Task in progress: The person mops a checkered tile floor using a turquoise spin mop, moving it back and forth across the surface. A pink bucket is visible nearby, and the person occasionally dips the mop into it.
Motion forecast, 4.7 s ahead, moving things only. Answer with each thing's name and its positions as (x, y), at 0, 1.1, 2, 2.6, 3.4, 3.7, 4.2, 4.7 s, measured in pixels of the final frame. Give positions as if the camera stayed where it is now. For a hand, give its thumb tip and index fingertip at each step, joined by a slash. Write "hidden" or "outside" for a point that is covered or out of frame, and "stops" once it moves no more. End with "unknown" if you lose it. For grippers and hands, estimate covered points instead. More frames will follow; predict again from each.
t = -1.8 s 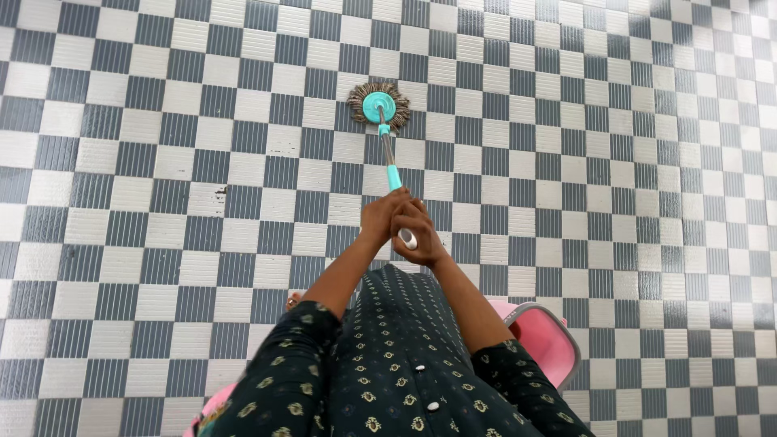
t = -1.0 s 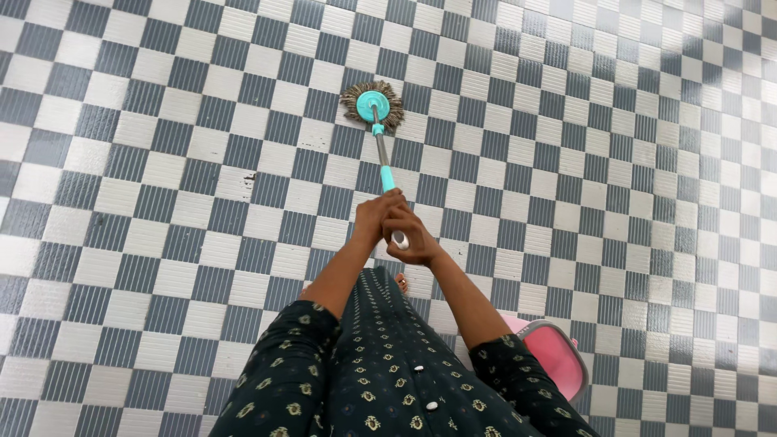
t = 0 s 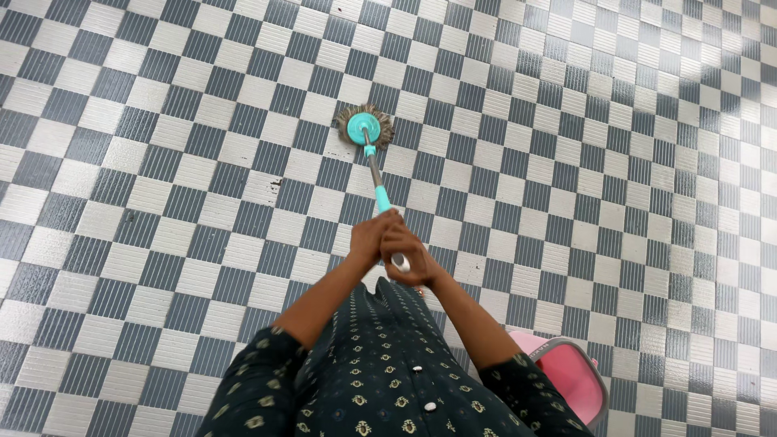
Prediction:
turquoise spin mop: (375, 168) (342, 214) (323, 217) (303, 190) (282, 171) (300, 198) (320, 136) (343, 148)
left hand: (398, 229)/(399, 226) (384, 272)/(385, 263) (370, 273)/(372, 263) (357, 249)/(356, 243) (331, 234)/(331, 224) (340, 274)/(341, 262) (347, 204)/(351, 196) (372, 221)/(375, 215)
right hand: (390, 267)/(394, 262) (381, 317)/(387, 311) (370, 315)/(371, 308) (351, 283)/(352, 280) (316, 263)/(313, 260) (316, 308)/(317, 302) (330, 225)/(329, 222) (355, 242)/(356, 236)

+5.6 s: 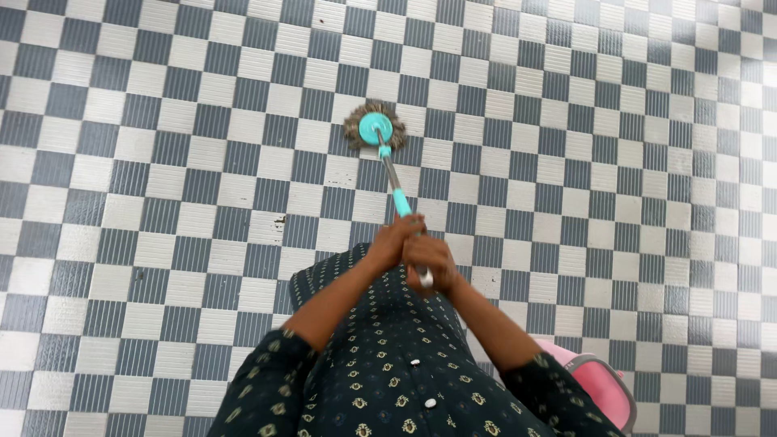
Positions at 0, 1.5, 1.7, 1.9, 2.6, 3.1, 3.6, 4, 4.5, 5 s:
turquoise spin mop: (391, 170) (441, 179) (453, 157) (471, 135) (489, 152) (473, 186) (525, 176) (507, 211) (537, 209) (537, 239)
left hand: (417, 241)/(423, 232) (416, 262)/(423, 257) (428, 233)/(437, 229) (437, 205)/(442, 203) (442, 209)/(453, 209) (408, 246)/(418, 247) (452, 226)/(481, 223) (439, 272)/(463, 273) (460, 257)/(482, 258) (458, 277)/(480, 279)
right hand: (410, 268)/(413, 267) (399, 275)/(404, 272) (411, 239)/(415, 237) (421, 206)/(424, 204) (426, 201)/(428, 200) (390, 239)/(396, 238) (451, 217)/(453, 217) (429, 257)/(433, 262) (457, 251)/(458, 249) (463, 266)/(465, 267)

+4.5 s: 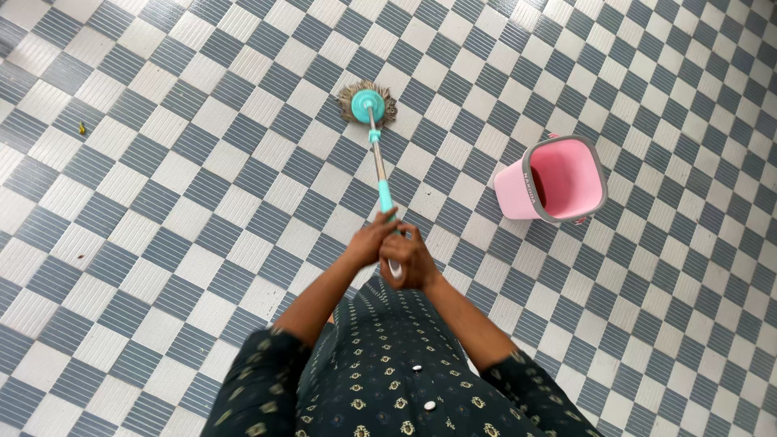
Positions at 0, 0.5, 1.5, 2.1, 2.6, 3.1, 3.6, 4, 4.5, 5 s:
turquoise spin mop: (378, 158) (405, 176) (435, 146) (452, 178) (469, 148) (462, 123) (452, 143) (439, 87) (423, 120) (406, 58)
left hand: (391, 241)/(401, 221) (409, 255)/(420, 235) (422, 216)/(435, 203) (445, 258)/(458, 245) (458, 232)/(473, 214) (461, 198)/(475, 182) (464, 226)/(475, 205) (449, 156)/(454, 144) (451, 204)/(458, 184) (423, 130)/(430, 118)
right hand: (384, 262)/(382, 260) (399, 271)/(401, 270) (417, 228)/(417, 224) (445, 264)/(447, 266) (468, 249)/(470, 248) (469, 209)/(470, 207) (480, 240)/(480, 237) (445, 165)/(446, 163) (456, 212)/(454, 208) (423, 131)/(425, 127)

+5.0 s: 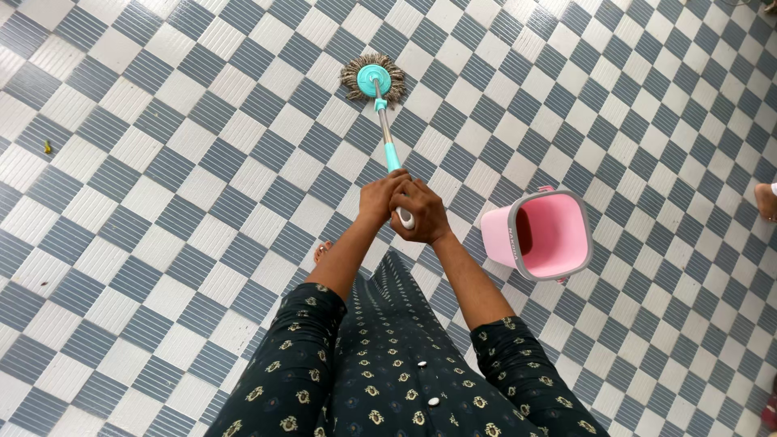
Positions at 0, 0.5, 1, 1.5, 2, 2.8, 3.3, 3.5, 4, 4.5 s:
turquoise spin mop: (385, 125) (367, 182) (350, 119) (318, 147) (316, 121) (380, 99) (409, 120) (422, 88) (432, 134) (459, 96)
left hand: (402, 191)/(410, 180) (401, 265)/(407, 248) (379, 188)/(386, 176) (362, 208)/(371, 190) (354, 205)/(358, 190) (396, 185)/(404, 166) (415, 203)/(426, 186) (408, 173)/(419, 159) (423, 221)/(434, 208) (438, 174)/(451, 161)
right hand: (395, 213)/(397, 210) (401, 289)/(402, 285) (369, 208)/(371, 203) (352, 226)/(354, 224) (337, 224)/(336, 215) (380, 193)/(379, 184) (401, 204)/(404, 198) (400, 172)/(401, 166) (412, 225)/(416, 218) (433, 171)/(436, 166)

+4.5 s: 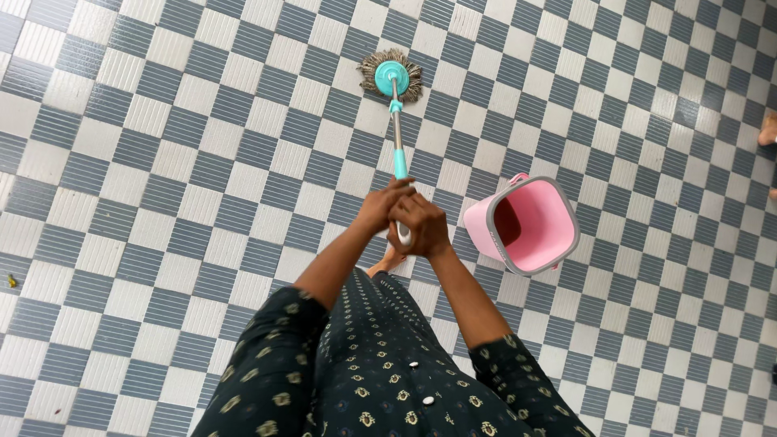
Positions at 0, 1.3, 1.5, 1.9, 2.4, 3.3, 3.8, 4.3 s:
turquoise spin mop: (398, 129) (444, 177) (455, 136) (467, 128) (461, 101) (428, 81) (403, 107) (372, 33)
left hand: (403, 205)/(412, 188) (441, 271)/(454, 257) (435, 214)/(453, 208) (459, 226)/(475, 211) (467, 185)/(473, 172) (447, 159)/(450, 150) (435, 196)/(439, 180) (399, 113)/(404, 107)
right hand: (392, 223)/(393, 217) (435, 287)/(439, 282) (423, 228)/(427, 225) (464, 237)/(465, 231) (478, 187)/(477, 184) (454, 167)/(455, 163) (443, 203)/(444, 198) (391, 114)/(390, 107)

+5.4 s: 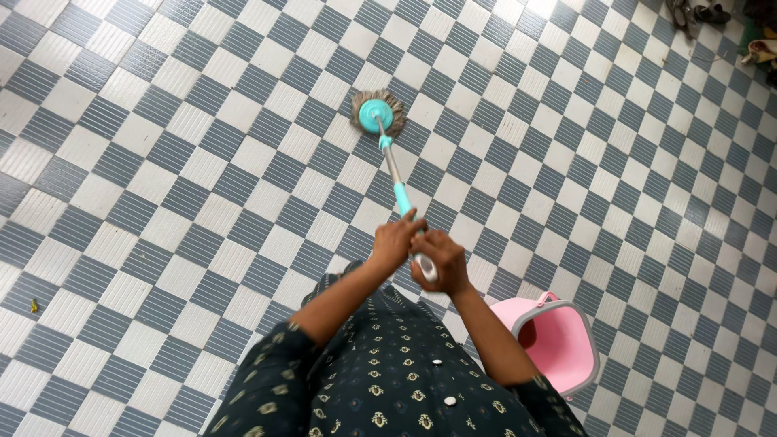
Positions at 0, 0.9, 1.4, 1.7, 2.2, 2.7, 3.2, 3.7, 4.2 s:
turquoise spin mop: (392, 164) (353, 172) (321, 171) (314, 162) (343, 166) (365, 178) (389, 118) (423, 173) (444, 125)
left hand: (420, 236)/(421, 229) (400, 235)/(402, 224) (369, 227)/(370, 220) (360, 225)/(360, 218) (376, 229)/(379, 219) (387, 252)/(392, 245) (395, 192)/(404, 178) (431, 246)/(442, 228) (438, 206)/(447, 196)
right hand: (414, 260)/(415, 252) (407, 254)/(403, 246) (366, 249)/(364, 244) (351, 255)/(349, 247) (361, 248)/(362, 250) (372, 284)/(375, 283) (384, 205)/(386, 199) (414, 268)/(423, 270) (430, 214)/(435, 215)

